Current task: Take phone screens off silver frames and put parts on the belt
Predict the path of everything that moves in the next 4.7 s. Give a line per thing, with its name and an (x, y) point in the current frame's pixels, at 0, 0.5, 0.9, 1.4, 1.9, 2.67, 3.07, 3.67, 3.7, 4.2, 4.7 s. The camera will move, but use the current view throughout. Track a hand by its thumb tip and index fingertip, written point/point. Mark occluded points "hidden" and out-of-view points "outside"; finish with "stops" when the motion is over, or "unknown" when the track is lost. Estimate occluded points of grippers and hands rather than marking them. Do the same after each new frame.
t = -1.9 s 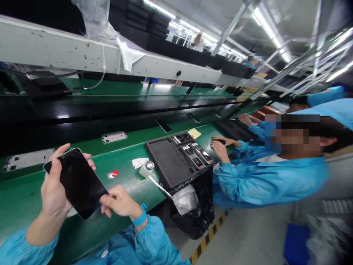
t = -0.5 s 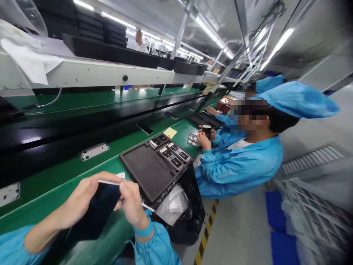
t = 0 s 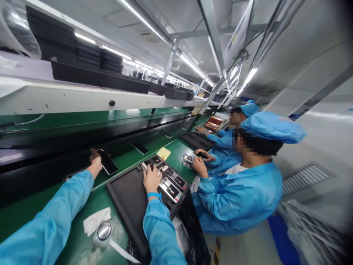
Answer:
assembled phone with black screen: (108, 162) (115, 165) stops
silver phone frame: (72, 176) (85, 174) (94, 172) (57, 192) outside outside outside outside outside outside outside
phone screen panel: (148, 167) (148, 169) (146, 171) (148, 177) outside outside outside outside outside outside outside
left hand: (102, 145)/(103, 147) (114, 156)/(113, 153) (87, 178)/(84, 167) (24, 178)/(32, 174) outside/(17, 244) outside outside unknown
right hand: (145, 170)/(147, 165) (145, 168)/(148, 165) (152, 163)/(153, 161) (151, 169)/(154, 161) outside/(29, 243) outside/(9, 244) outside outside outside outside outside

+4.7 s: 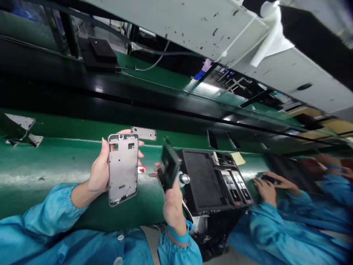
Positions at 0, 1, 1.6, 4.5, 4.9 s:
silver phone frame: (123, 169) (123, 165) (127, 169) (125, 176) (145, 148)
phone screen panel: (168, 166) (144, 172) (135, 169) (130, 179) (155, 152)
left hand: (107, 135)/(132, 134) (114, 145)/(125, 131) (128, 154)/(130, 138) (99, 155)/(118, 137) (133, 111)/(146, 118)
right hand: (163, 192)/(157, 166) (138, 201)/(145, 169) (128, 194)/(135, 160) (123, 207)/(114, 202) (157, 203)/(135, 193)

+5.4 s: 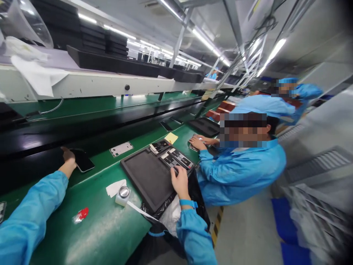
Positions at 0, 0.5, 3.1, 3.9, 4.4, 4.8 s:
phone screen panel: (70, 177) (92, 154) stops
silver phone frame: (121, 149) (121, 149) (104, 212) (77, 218) (79, 220) (84, 241)
phone screen panel: hidden (170, 162) (68, 203) (29, 191) (13, 199) (6, 215)
right hand: (171, 166)/(171, 166) (172, 168)/(174, 164) (72, 206)/(81, 192) (77, 212)/(83, 218) (86, 215)/(88, 215) unknown

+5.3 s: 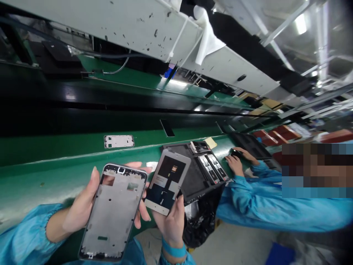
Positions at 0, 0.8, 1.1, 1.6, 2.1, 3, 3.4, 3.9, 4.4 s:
silver phone frame: (113, 213) (112, 184) (111, 168) (113, 172) (119, 175) (123, 190) (130, 209) (127, 196) (121, 174)
phone screen panel: (168, 182) (163, 182) (140, 184) (136, 185) (133, 180) (118, 186) (123, 204) (121, 191) (115, 170)
left hand: (98, 164)/(143, 163) (93, 146)/(118, 134) (91, 137)/(106, 125) (102, 150)/(113, 135) (119, 159)/(119, 142) (119, 146)/(135, 158) (134, 174)/(144, 175) (128, 163)/(135, 161) (110, 141)/(123, 136)
right hand: (180, 192)/(152, 184) (157, 214)/(151, 181) (140, 214)/(141, 182) (135, 217)/(135, 181) (128, 208)/(133, 168) (144, 171)/(130, 157) (149, 181)/(140, 195) (146, 182)/(138, 190) (128, 192)/(131, 205)

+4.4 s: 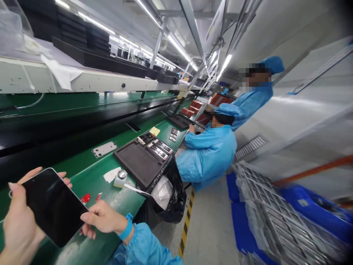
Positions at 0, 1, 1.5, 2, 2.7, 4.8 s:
silver phone frame: (52, 207) (96, 186) (101, 163) (87, 147) hidden hidden
phone screen panel: (52, 207) (109, 173) (109, 155) (90, 143) (113, 133) (113, 133)
silver phone frame: (104, 149) (104, 149) (104, 149) (104, 149) (122, 142) hidden
phone screen panel: hidden hidden hidden (155, 150) (155, 153) (136, 162)
left hand: (17, 182)/(42, 170) (81, 155)/(92, 159) (89, 138)/(101, 144) (86, 129)/(84, 130) (121, 149)/(118, 142) unknown
right hand: (68, 220)/(83, 231) (117, 180)/(106, 190) (138, 152)/(137, 148) (152, 159)/(157, 154) (154, 158)/(155, 154) unknown

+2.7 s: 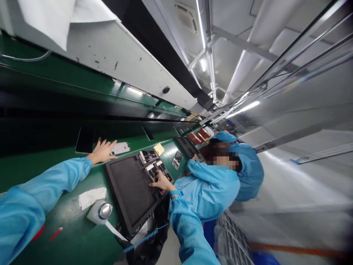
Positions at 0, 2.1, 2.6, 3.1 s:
silver phone frame: (120, 148) hidden hidden (85, 158)
phone screen panel: (153, 175) (129, 181) stops

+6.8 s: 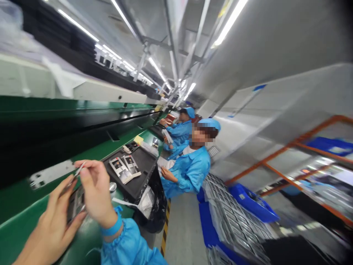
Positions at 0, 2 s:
silver phone frame: (76, 204) outside
phone screen panel: (72, 182) (71, 193)
left hand: (81, 210)/(75, 183) outside/(45, 186)
right hand: (80, 168)/(82, 167) (93, 192)/(55, 206)

